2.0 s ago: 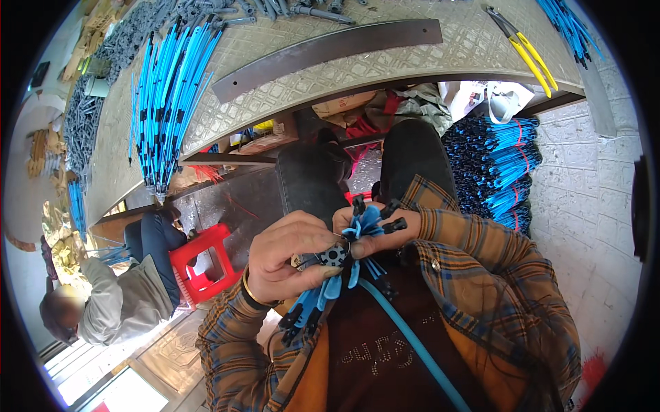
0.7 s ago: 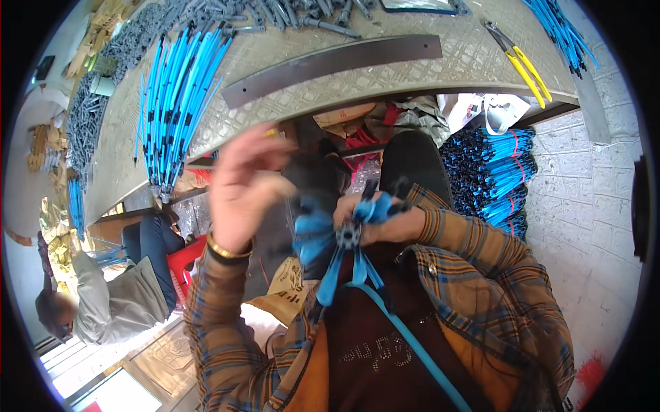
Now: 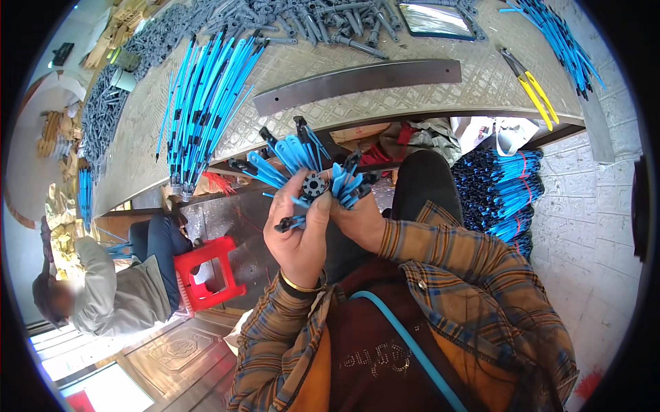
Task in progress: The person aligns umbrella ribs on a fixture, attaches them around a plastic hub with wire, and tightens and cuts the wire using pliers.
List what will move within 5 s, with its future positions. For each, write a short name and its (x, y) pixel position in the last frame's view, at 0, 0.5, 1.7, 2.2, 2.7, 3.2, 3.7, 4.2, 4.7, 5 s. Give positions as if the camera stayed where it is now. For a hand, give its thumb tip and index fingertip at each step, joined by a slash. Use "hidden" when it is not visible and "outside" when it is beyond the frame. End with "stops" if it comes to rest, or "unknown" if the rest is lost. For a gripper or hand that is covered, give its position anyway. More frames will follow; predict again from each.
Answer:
blue umbrella rib assembly with grey hub: (313, 186) (306, 206) (315, 212) (328, 222) (346, 209) (354, 206) (356, 212) (346, 208) (354, 210) (359, 214)
yellow-handled pliers: (526, 79) (526, 79) (526, 79) (526, 79) (526, 79) (531, 80) (429, 198) (407, 175) (410, 181) (415, 188)
left hand: (323, 200)/(302, 176) (314, 217)/(307, 189) (341, 210)/(330, 198) (351, 219)/(340, 206) (371, 210)/(360, 201) (376, 208)/(371, 201) (377, 219)/(369, 202) (368, 215)/(356, 196) (371, 216)/(363, 196) (374, 221)/(366, 201)
right hand: (314, 204)/(316, 177) (335, 220)/(321, 196) (350, 219)/(339, 198) (354, 232)/(346, 208) (373, 216)/(373, 205) (534, 90)/(543, 85) (459, 221)/(450, 202) (448, 170)/(431, 155) (451, 171)/(436, 161) (456, 181)/(441, 173)

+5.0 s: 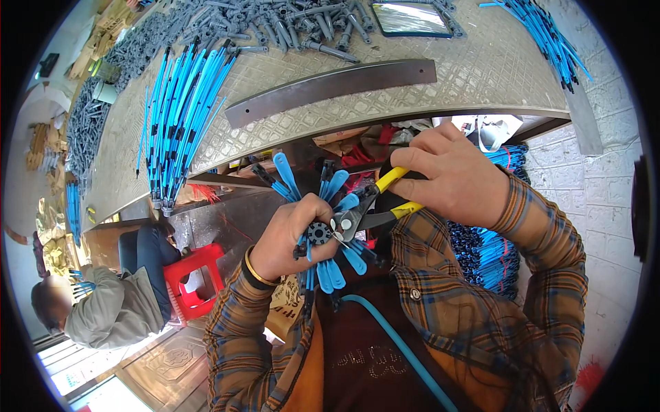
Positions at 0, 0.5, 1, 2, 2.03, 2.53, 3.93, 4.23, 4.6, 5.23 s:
blue umbrella rib assembly with grey hub: (319, 234) (319, 252) (324, 243) (306, 231) (304, 229) (292, 215) (304, 214) (291, 206) (305, 220) (309, 224)
yellow-handled pliers: (379, 202) (373, 212) (392, 230) (369, 240) (363, 237) (347, 218) (359, 232) (348, 197) (364, 232) (372, 227)
left hand: (336, 239)/(325, 221) (332, 261)/(322, 244) (333, 250)/(328, 234) (326, 255)/(320, 221) (324, 252)/(318, 218) (313, 240)/(307, 202) (316, 234)/(324, 204) (311, 223)/(315, 192) (322, 242)/(334, 198) (331, 250)/(343, 206)
right hand: (422, 194)/(405, 187) (400, 198)/(381, 195) (420, 259)/(414, 242) (398, 263)/(374, 256) (397, 263)/(374, 253) (384, 251)/(366, 215) (383, 252)/(356, 263) (383, 243)/(358, 240) (387, 238)/(378, 252) (401, 232)/(398, 246)

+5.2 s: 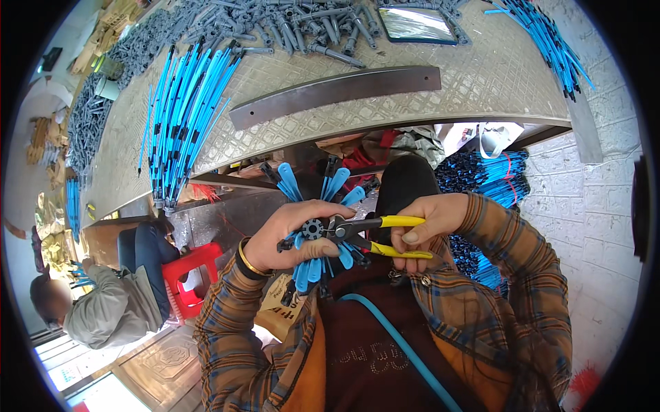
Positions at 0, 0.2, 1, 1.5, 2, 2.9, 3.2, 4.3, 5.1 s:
blue umbrella rib assembly with grey hub: (312, 229) (311, 227) (311, 230) (303, 223) (218, 238) (136, 134) (136, 134) hidden hidden
yellow-handled pliers: (377, 235) (374, 234) (381, 239) (379, 221) (502, 75) (487, 56) (496, 62) (506, 62) (516, 79)
left hand: (337, 256)/(348, 213) (334, 254)/(345, 213) (337, 262)/(344, 231) (323, 259)/(323, 216) (191, 271)/(160, 221) (103, 70)/(102, 64) (118, 135)/(112, 122) (159, 128)/(140, 101) (125, 77)/(131, 94)
right hand: (404, 240)/(401, 253) (398, 240)/(396, 253) (399, 257)/(402, 260) (396, 259)/(401, 238) (521, 103)/(528, 98) (498, 66)/(499, 60) (509, 75)/(511, 71) (531, 75)/(534, 72) (580, 84)/(581, 77)

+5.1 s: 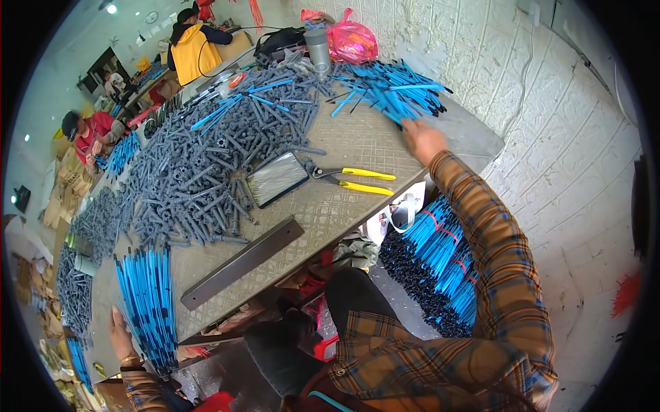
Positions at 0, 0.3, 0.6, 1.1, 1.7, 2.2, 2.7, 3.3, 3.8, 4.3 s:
bunch of loose blue umbrella ribs: (384, 105) (377, 119) (306, 160) (219, 327) (239, 337) (202, 386) outside outside (174, 388) (196, 358)
left hand: (113, 309)/(118, 311) (125, 316)/(115, 301) (159, 320)/(156, 306) (148, 344)/(146, 319) (154, 343)/(192, 348) (142, 395)/(170, 401) outside outside (166, 383)/(165, 370) (181, 345)/(168, 342)
right hand: (408, 136)/(407, 126) (403, 140)/(403, 131) (363, 195)/(361, 183) (313, 367)/(295, 362) (341, 334)/(318, 332) (319, 364)/(274, 364) (371, 170)/(382, 138) (384, 168)/(386, 152) (270, 339)/(261, 329) (308, 354)/(278, 321)

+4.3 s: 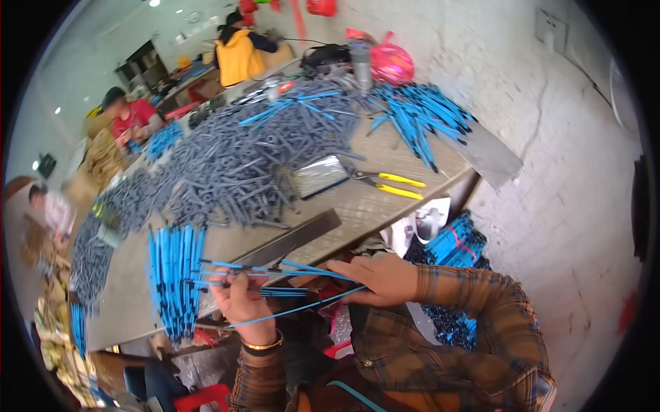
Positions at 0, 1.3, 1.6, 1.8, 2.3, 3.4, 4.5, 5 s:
bunch of loose blue umbrella ribs: (253, 288) (230, 392) (215, 367) (218, 313) (248, 297) (297, 269) (249, 270) (267, 260)
left hand: (242, 274)/(229, 271) (243, 402)/(259, 393) (216, 362)/(219, 339) (221, 304)/(219, 282) (245, 275)/(240, 271) (273, 273)/(267, 265) (251, 248)/(245, 239) (260, 247)/(245, 242)

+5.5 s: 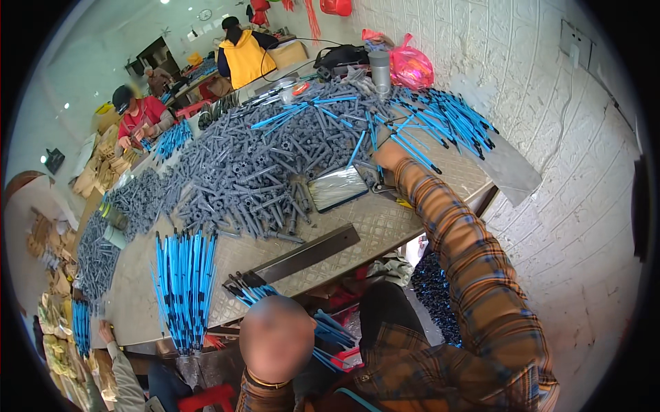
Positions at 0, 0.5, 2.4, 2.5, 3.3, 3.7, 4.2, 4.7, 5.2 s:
bunch of loose blue umbrella ribs: (294, 317) (253, 321) (334, 287) (337, 289) (307, 257) (260, 305) (262, 299) (261, 326) (265, 381)
left hand: (272, 324)/(276, 308) (242, 303)/(239, 288) (285, 281)/(293, 278) (290, 289)/(298, 287) (302, 255)/(293, 236) (267, 293)/(256, 289) (253, 287)/(244, 282) (262, 335)/(261, 324) (275, 401)/(283, 394)
right hand: (375, 149)/(382, 157) (356, 265)/(359, 262) (419, 201)/(419, 199) (424, 179)/(424, 176) (405, 272)/(413, 272) (364, 339)/(370, 334) (355, 335)/(353, 325) (361, 185)/(361, 171) (384, 207)/(368, 198)

